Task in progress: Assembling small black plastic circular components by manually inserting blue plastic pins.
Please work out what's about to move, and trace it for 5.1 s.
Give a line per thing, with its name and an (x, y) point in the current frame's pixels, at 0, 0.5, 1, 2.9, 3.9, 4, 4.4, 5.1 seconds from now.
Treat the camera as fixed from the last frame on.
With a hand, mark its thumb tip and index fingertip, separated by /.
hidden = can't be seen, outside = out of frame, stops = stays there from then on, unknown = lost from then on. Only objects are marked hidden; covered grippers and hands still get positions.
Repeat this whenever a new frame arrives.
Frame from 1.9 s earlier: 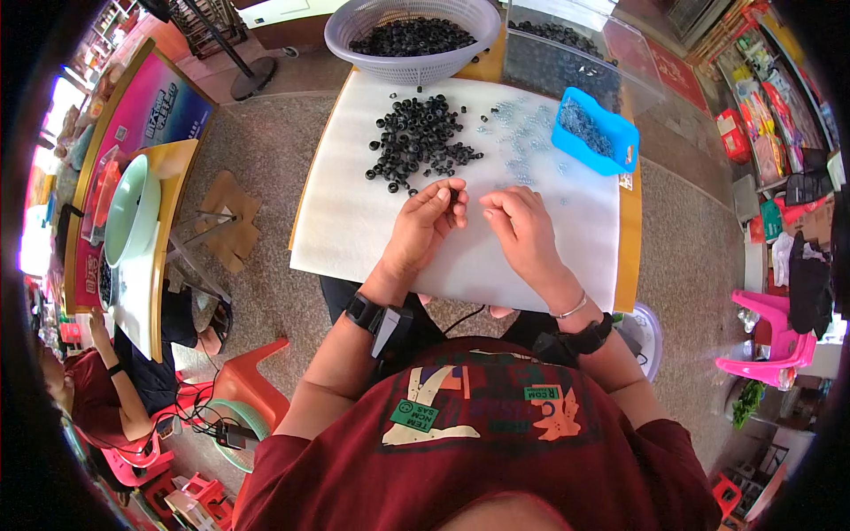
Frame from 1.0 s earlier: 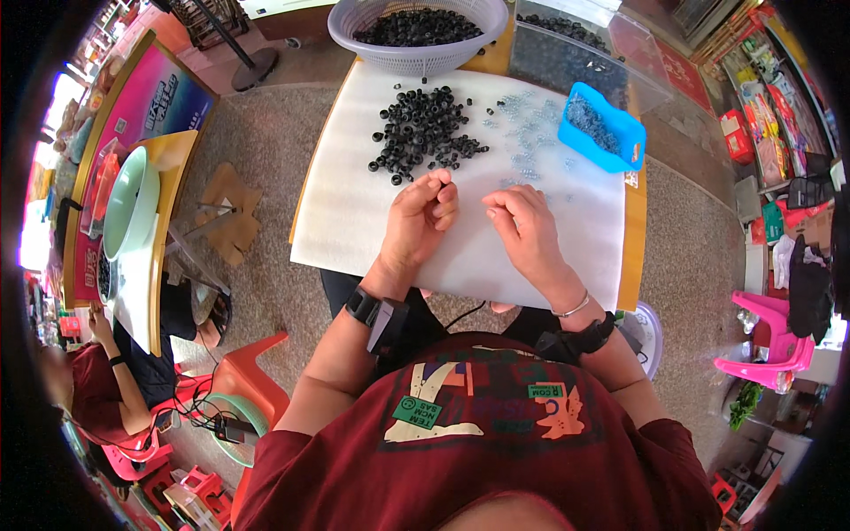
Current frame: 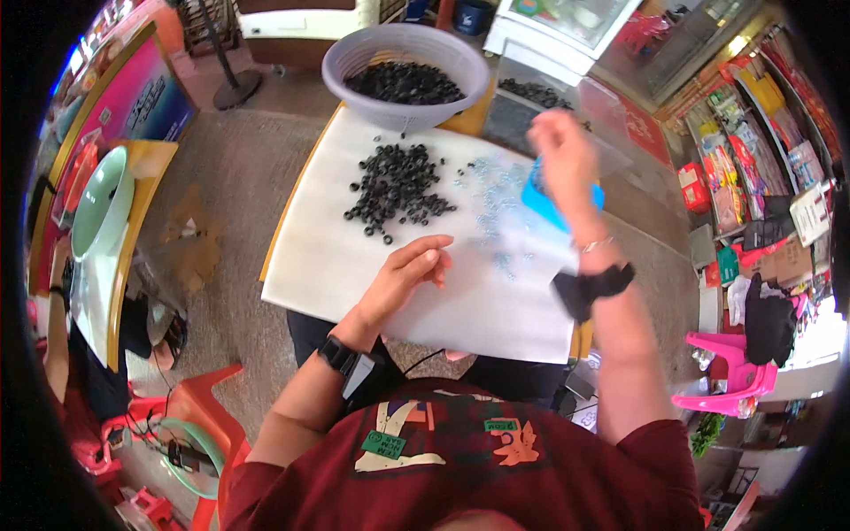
black plastic ring: (388, 239) (388, 239) hidden (419, 239) (437, 249) (439, 253) (431, 247) (427, 242)
left hand: (435, 255)/(451, 243) (454, 277)/(459, 287) (419, 256)/(428, 267) (412, 237)/(424, 233) (430, 249)/(444, 243) (431, 251)/(447, 246) (424, 245)/(439, 240) (418, 241)/(430, 237)
right hand: (537, 127)/(541, 123) (422, 231)/(422, 222) (421, 230)/(421, 221) (432, 236)/(430, 230) (444, 213)/(442, 211) (442, 216)/(440, 214) (436, 226)/(434, 222) (437, 241)/(433, 238)

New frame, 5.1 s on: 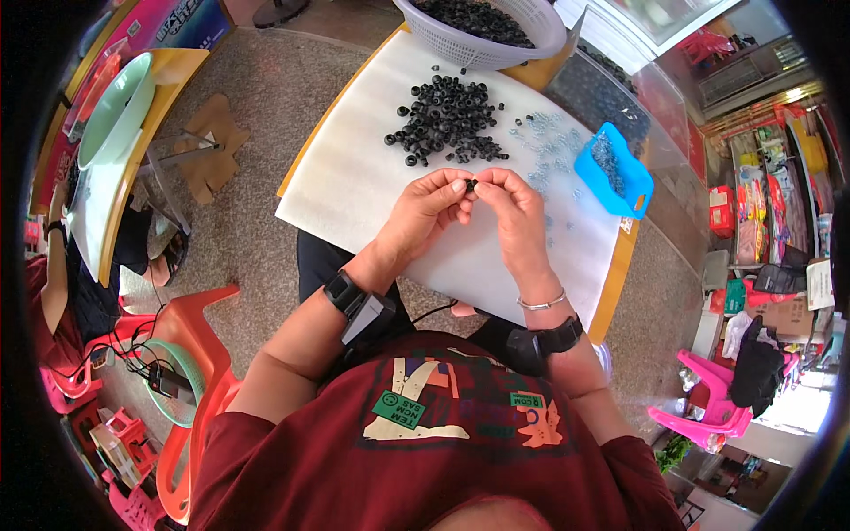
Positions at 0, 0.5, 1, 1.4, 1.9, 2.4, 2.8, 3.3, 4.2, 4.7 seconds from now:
right hand: (481, 185)/(477, 181) (483, 187)/(479, 183) (484, 194)/(483, 184) (492, 202)/(490, 194) (474, 205)/(474, 186) (622, 91)/(627, 87) (544, 106)/(543, 105) (489, 118)/(490, 110) (486, 201)/(489, 189) (491, 204)/(490, 195)

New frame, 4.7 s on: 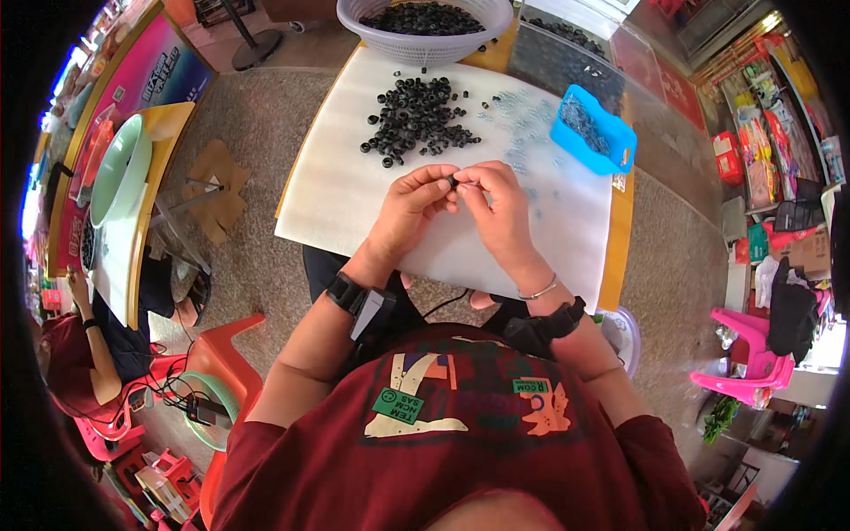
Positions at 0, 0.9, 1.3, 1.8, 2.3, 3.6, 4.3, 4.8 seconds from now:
small black plastic cap: hidden hidden hidden hidden hidden (472, 140) (476, 140) (458, 165)
right hand: (469, 187)/(466, 178) (558, 207)/(561, 203) (541, 176)/(542, 175) (544, 173)/(546, 172) (536, 165)/(533, 163) (467, 183)/(469, 179) (486, 141)/(482, 138) (469, 167)/(465, 164)

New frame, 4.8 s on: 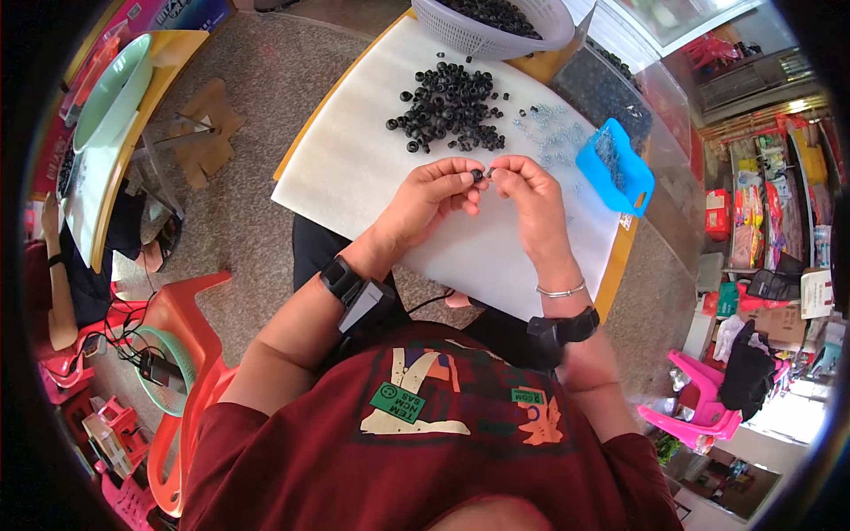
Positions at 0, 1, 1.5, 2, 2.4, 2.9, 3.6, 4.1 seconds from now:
black plastic ring: (477, 175) (481, 186) (484, 190) (471, 182) (488, 173) (509, 161) hidden hidden
small black plastic cap: (491, 171) (487, 186) (489, 192) hidden hidden hidden hidden hidden
left hand: (469, 175)/(482, 169) (476, 188)/(488, 182) (480, 189)/(492, 189) (467, 171)/(483, 181) (462, 172)/(472, 182) (464, 180)/(475, 162) (475, 185)/(489, 186) (469, 178)/(483, 175)
right hand: (498, 174)/(493, 169) (494, 195)/(500, 191) (497, 196)/(499, 192) (491, 199)/(493, 193) (488, 204)/(489, 199) (508, 171)/(507, 159) (486, 141)/(483, 134) (479, 135)/(482, 128)

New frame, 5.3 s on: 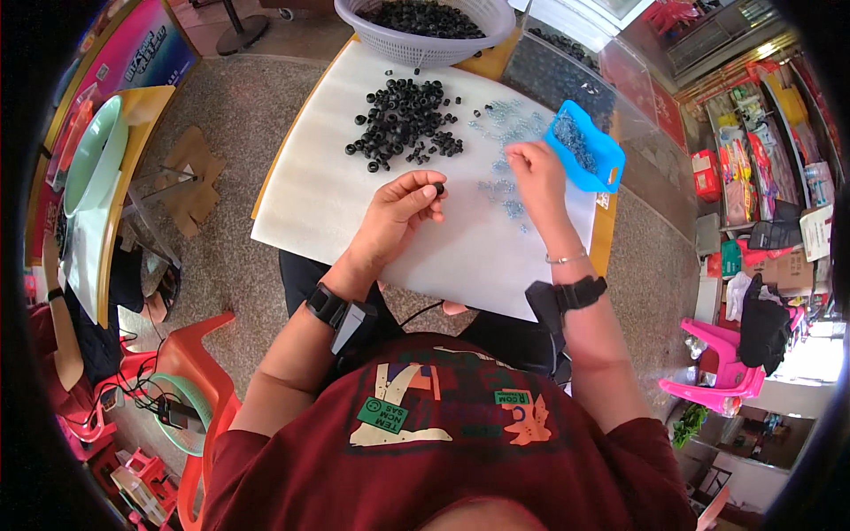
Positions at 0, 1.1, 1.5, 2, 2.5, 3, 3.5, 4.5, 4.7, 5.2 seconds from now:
left hand: (431, 189)/(443, 181) (429, 183)/(440, 174) (431, 183)/(443, 176) (428, 179)/(442, 174) (432, 182)/(442, 176) (435, 190)/(446, 184) (431, 186)/(444, 180) (432, 186)/(444, 179) (433, 187)/(445, 183) (448, 197)/(460, 198)
right hand: (511, 158)/(510, 154) (452, 183)/(449, 182) (454, 186)/(455, 183) (448, 193)/(436, 173) (458, 191)/(450, 175) (456, 183)/(457, 184) (440, 156)/(435, 148) (456, 191)/(450, 182) (454, 194)/(448, 184) (453, 210)/(452, 200)

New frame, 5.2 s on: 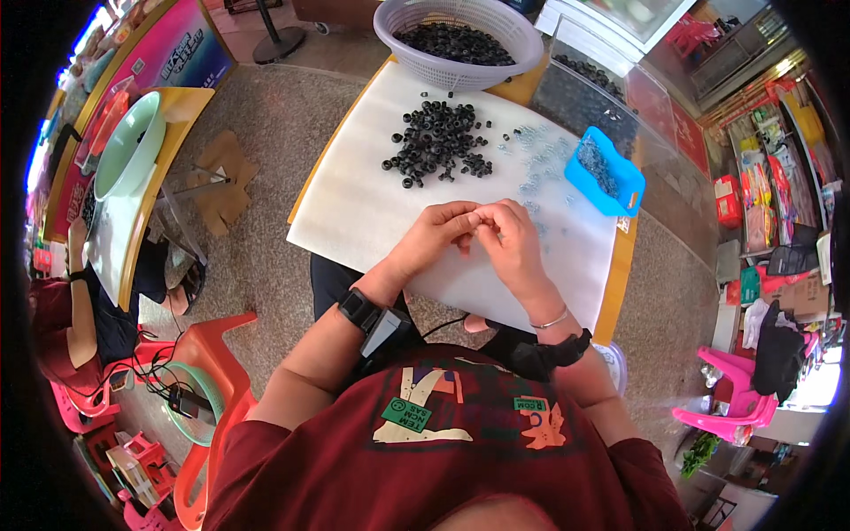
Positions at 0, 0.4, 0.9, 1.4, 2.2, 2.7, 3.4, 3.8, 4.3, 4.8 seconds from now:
black plastic ring: hidden hidden hidden hidden (445, 182) (454, 182) (464, 199) (461, 199) stops
left hand: (475, 215)/(487, 217) (454, 202)/(467, 207) (463, 208)/(472, 191) (472, 213)/(484, 212) (469, 208)/(478, 216) (469, 212)/(478, 216) (457, 198)/(466, 194) (453, 203)/(463, 199) (457, 205)/(464, 198) (451, 199)/(458, 192)
right hand: (480, 228)/(479, 218) (480, 233)/(482, 220) (479, 218)/(475, 206) (576, 78)/(587, 63) (459, 173)/(455, 169) (456, 188)/(449, 177) (470, 203)/(466, 195) (468, 210)/(473, 210) (474, 210)/(482, 210) (477, 223)/(479, 218)

